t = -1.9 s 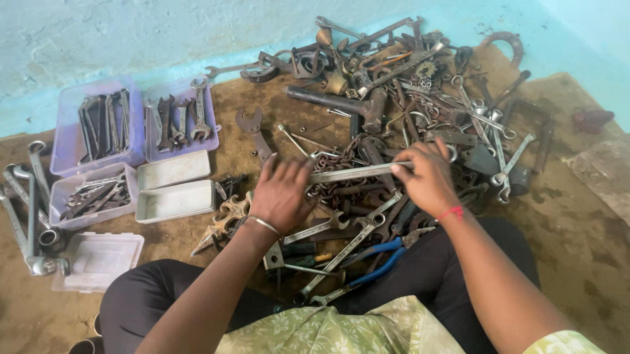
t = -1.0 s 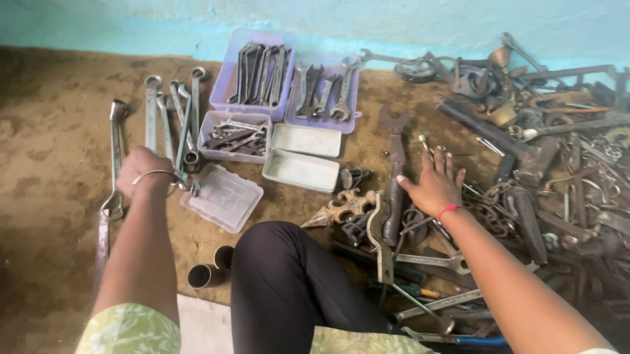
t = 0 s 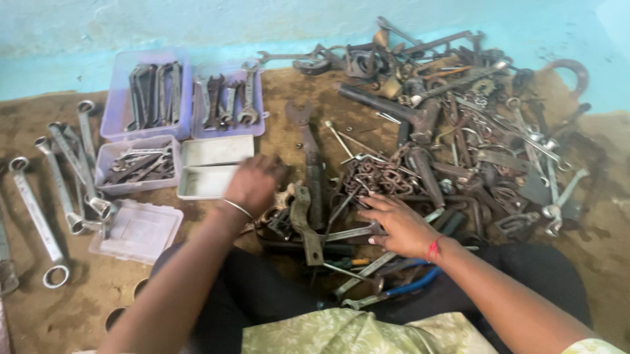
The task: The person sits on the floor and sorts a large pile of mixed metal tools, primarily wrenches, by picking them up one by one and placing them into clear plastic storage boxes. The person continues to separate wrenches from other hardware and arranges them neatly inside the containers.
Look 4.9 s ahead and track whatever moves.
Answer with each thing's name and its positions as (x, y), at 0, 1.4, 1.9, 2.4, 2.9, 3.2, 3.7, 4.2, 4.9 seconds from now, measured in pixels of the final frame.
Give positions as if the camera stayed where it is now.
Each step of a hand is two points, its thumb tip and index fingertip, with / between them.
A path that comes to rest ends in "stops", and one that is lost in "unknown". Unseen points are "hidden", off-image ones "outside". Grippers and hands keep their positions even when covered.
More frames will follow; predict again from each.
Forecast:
long flat steel wrench: (372, 268) (300, 124) (159, 90) (182, 88) (190, 88) stops
silver double open-end wrench: (349, 233) (349, 233) (349, 233) (349, 233) (349, 233) (352, 228) (357, 220) (327, 173) (333, 182)
left hand: (268, 187)/(281, 168) (281, 152)/(273, 159) (153, 119)/(144, 121) (190, 120)/(172, 111) (321, 165)/(313, 137) (363, 234)/(368, 212) (343, 226)/(339, 215) (328, 181)/(318, 182) (319, 191)/(316, 187)
right hand: (373, 242)/(361, 213) (372, 158)/(396, 121) (354, 137)/(372, 116) (355, 142)/(375, 123) (368, 168)/(377, 146) (380, 225)/(388, 183) (438, 198)/(435, 184) (435, 194)/(439, 189) (440, 189)/(446, 174)

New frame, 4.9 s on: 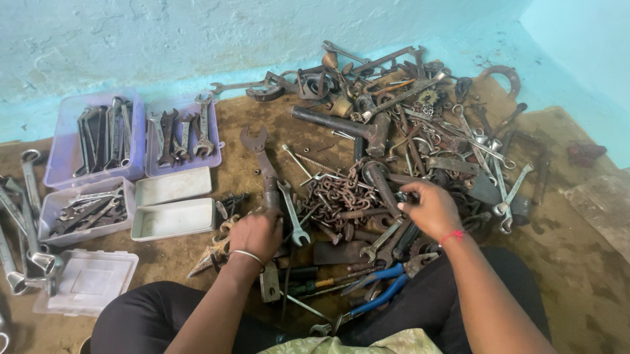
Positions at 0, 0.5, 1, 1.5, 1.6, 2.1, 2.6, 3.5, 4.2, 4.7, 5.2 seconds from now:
slim shiny wrench: hidden hidden hidden hidden hidden (363, 188) (364, 186) (389, 186) (293, 169) (140, 122) (123, 128)
left hand: (279, 223)/(276, 218) (278, 215)/(262, 183) (271, 207)/(253, 190) (270, 210)/(254, 193) (271, 210)/(254, 193) (268, 207)/(251, 190) (265, 207)/(248, 192) (272, 211)/(261, 191) (270, 200)/(263, 192) (148, 150)/(142, 152) (142, 164)/(135, 157)
right hand: (400, 208)/(404, 192) (372, 194)/(370, 177) (361, 198)/(359, 197) (369, 205)/(363, 184) (371, 206)/(361, 183) (393, 212)/(391, 188) (375, 202)/(388, 194) (405, 186)/(418, 167) (300, 176)/(289, 170) (258, 156)/(261, 123) (283, 174)/(291, 151)

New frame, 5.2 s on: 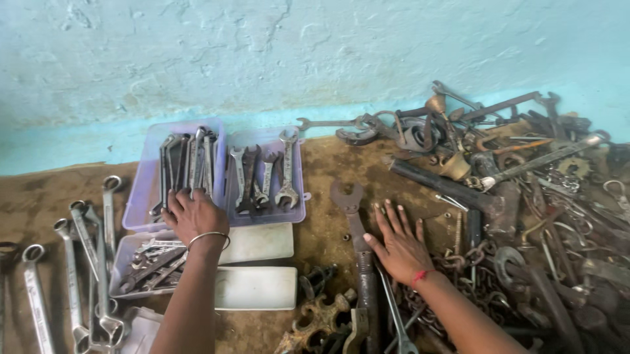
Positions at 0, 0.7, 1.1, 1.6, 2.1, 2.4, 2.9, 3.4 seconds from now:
silver double open-end wrench: (394, 310) (394, 310) (394, 310) (394, 310) (402, 324) (422, 323) stops
curved flat metal bracket: (356, 332) (356, 332) (331, 340) outside outside outside stops
thin metal rod: hidden hidden hidden (515, 311) (543, 326) stops
dull steel open-end wrench: hidden hidden hidden hidden hidden (353, 340) (366, 316) (378, 290)
left hand: (207, 204)/(200, 194) (365, 338)/(362, 284) (337, 322)/(353, 281) (338, 331)/(353, 283) outside/(387, 336) (350, 304)/(352, 286) (401, 344)/(385, 306) (392, 347)/(368, 338)
right hand: (367, 238)/(377, 207) (406, 313)/(392, 283) outside (535, 339)/(539, 323) (479, 347)/(493, 336) (465, 338)/(476, 309) (442, 349)/(442, 302) outside

